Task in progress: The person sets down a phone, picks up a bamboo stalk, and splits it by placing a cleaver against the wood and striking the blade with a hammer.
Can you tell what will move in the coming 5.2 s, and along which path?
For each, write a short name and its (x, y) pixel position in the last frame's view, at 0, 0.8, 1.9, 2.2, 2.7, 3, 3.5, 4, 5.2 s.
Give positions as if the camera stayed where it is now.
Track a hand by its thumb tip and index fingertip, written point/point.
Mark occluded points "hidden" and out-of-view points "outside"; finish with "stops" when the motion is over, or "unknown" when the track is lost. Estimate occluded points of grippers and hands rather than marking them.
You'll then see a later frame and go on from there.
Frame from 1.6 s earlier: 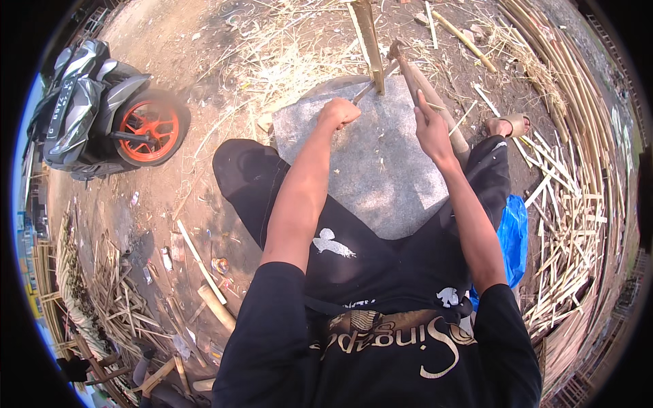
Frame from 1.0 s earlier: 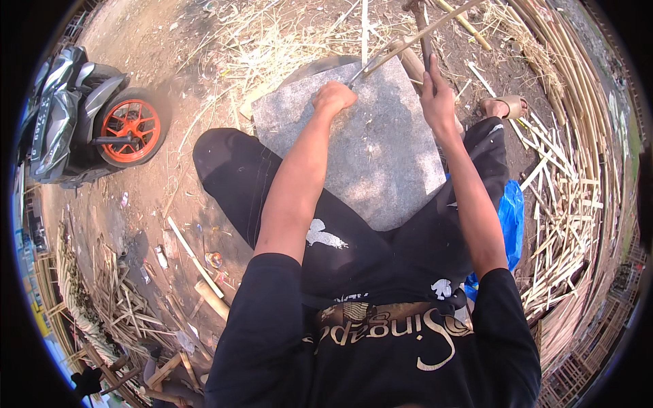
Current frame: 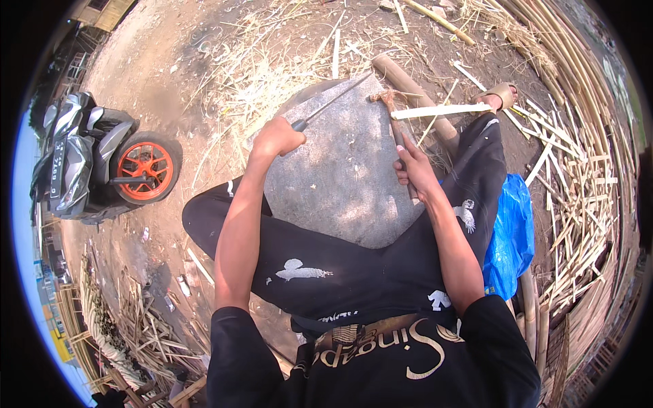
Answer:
cleaver with black handle: (323, 107) (311, 126) (327, 136) (328, 135) (330, 137) (332, 133) stops
rusty claw hammer: (398, 138) (383, 145) stops
left hand: (298, 141)/(286, 142) (303, 166)/(290, 172) (329, 178)/(313, 183) (332, 176)/(314, 184) (333, 177)/(313, 184) (333, 181)/(321, 179) (338, 180)/(322, 172) (342, 176)/(322, 170) (348, 178)/(330, 175)
right hand: (397, 150)/(402, 136) (427, 117)/(422, 123) (409, 126)/(410, 126) (415, 127)/(416, 130) (416, 128)/(417, 131) (418, 128)/(419, 129) stops

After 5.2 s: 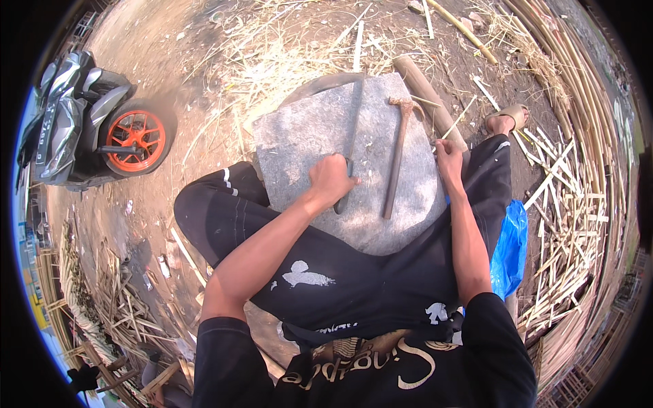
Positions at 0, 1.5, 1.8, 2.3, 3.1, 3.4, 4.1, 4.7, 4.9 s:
cleaver with black handle: (353, 131) (349, 134) (353, 135) (351, 136) (327, 130) (328, 128) (337, 123) stops
left hand: (358, 181)/(339, 176) (344, 180)/(297, 132) (338, 179)/(297, 128) (328, 174)/(299, 127) (328, 165)/(293, 128) (349, 171)/(308, 155) (359, 175)/(338, 170) (344, 174)/(327, 168) (345, 172)/(329, 166)

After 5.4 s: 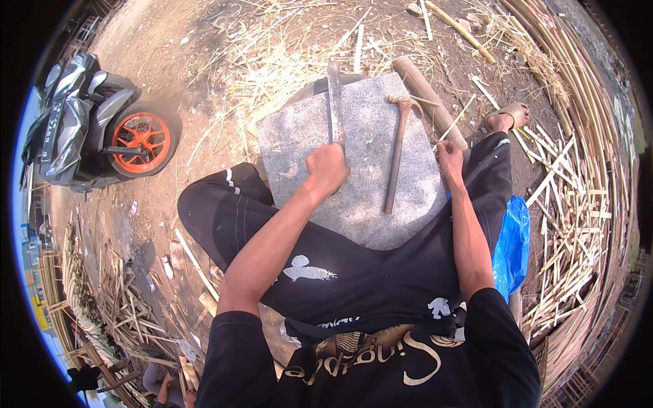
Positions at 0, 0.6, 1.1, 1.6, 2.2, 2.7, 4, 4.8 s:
cleaver with black handle: (336, 120) (332, 120) (324, 117) (326, 112) (326, 110) (327, 110) (330, 116) (337, 115)
left hand: (350, 170)/(334, 161) (337, 159)/(321, 162) (326, 169)/(310, 159) (326, 161)/(311, 152) (327, 160)/(314, 148) (330, 162)/(314, 140) (333, 159)/(313, 154) (323, 160)/(318, 155)

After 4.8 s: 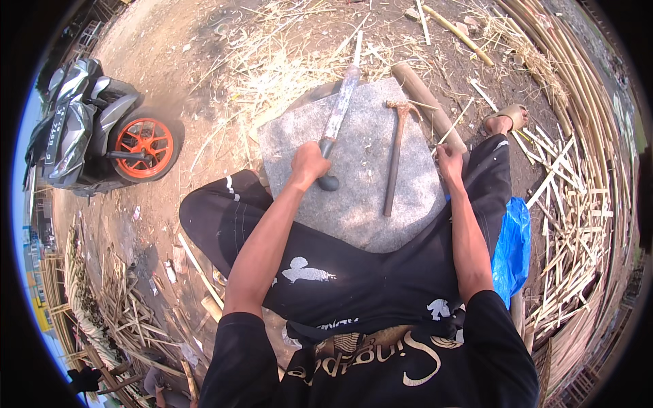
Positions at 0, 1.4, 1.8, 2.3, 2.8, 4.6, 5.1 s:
cleaver with black handle: (336, 120) (341, 122) (336, 119) (341, 123) (357, 126) (352, 131) (352, 131)
rusty claw hammer: (395, 152) (395, 152) (395, 152) (395, 152) (395, 152) (413, 158) (395, 158)
left hand: (323, 165)/(318, 160) (342, 168)/(327, 165) (325, 163)/(315, 155) (340, 164)/(321, 148) (354, 174)/(331, 173) (323, 114)/(314, 120) (460, 24)/outside
right hand: (438, 146)/(439, 147) (437, 146)/(437, 148) (437, 146)/(437, 147) (437, 146)/(438, 147) (437, 146)/(437, 148) (403, 177)/(403, 188) (401, 177)/(406, 196)

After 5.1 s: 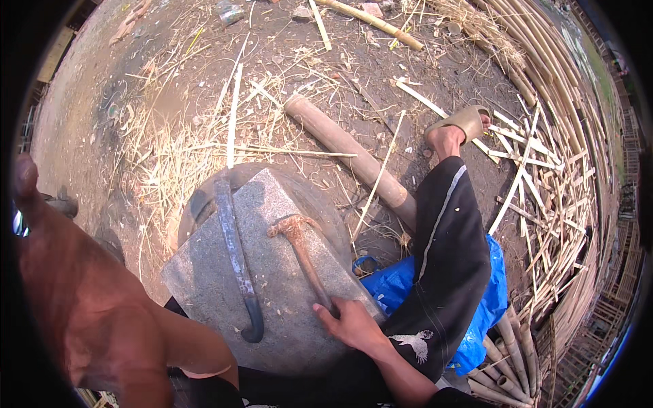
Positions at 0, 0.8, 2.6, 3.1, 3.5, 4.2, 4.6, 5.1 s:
cleaver with black handle: (236, 253) (236, 253) (236, 253) (236, 253) (236, 253) (245, 255) (259, 250) hidden
rusty claw hammer: (308, 267) (326, 270) stops
wide split bamboo stalk: hidden hidden hidden hidden hidden (117, 341) (78, 320) (80, 325)
right hand: (315, 307)/(332, 315) (392, 253)/(398, 248) unknown

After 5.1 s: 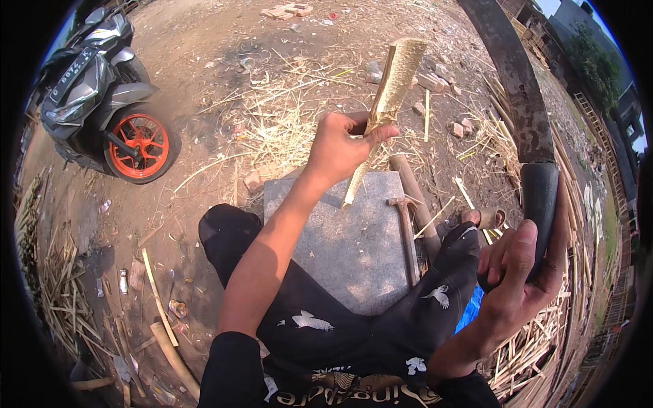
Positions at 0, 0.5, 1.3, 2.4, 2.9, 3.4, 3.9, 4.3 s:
cleaver with black handle: (525, 117) (486, 112) (504, 105) (516, 124) (515, 123) (596, 109) (521, 132) (515, 136)
wide split bamboo stalk: (383, 114) (387, 119) (397, 122) (410, 129) (433, 99) (420, 86) (415, 92) (412, 91)
left hand: (396, 133)/(385, 129) (398, 135)/(387, 128) (146, 133)/(168, 52) (190, 55)/outside (425, 115)/(418, 102) (413, 105)/(402, 92) (405, 109)/(394, 100) (406, 106)/(394, 95)
right hand: (528, 222)/(552, 183) (518, 222)/(545, 179) (521, 225)/(547, 179) (525, 233)/(553, 194) (531, 243)/(552, 194) (593, 260)/(615, 213) (535, 271)/(572, 220) (528, 272)/(567, 223)

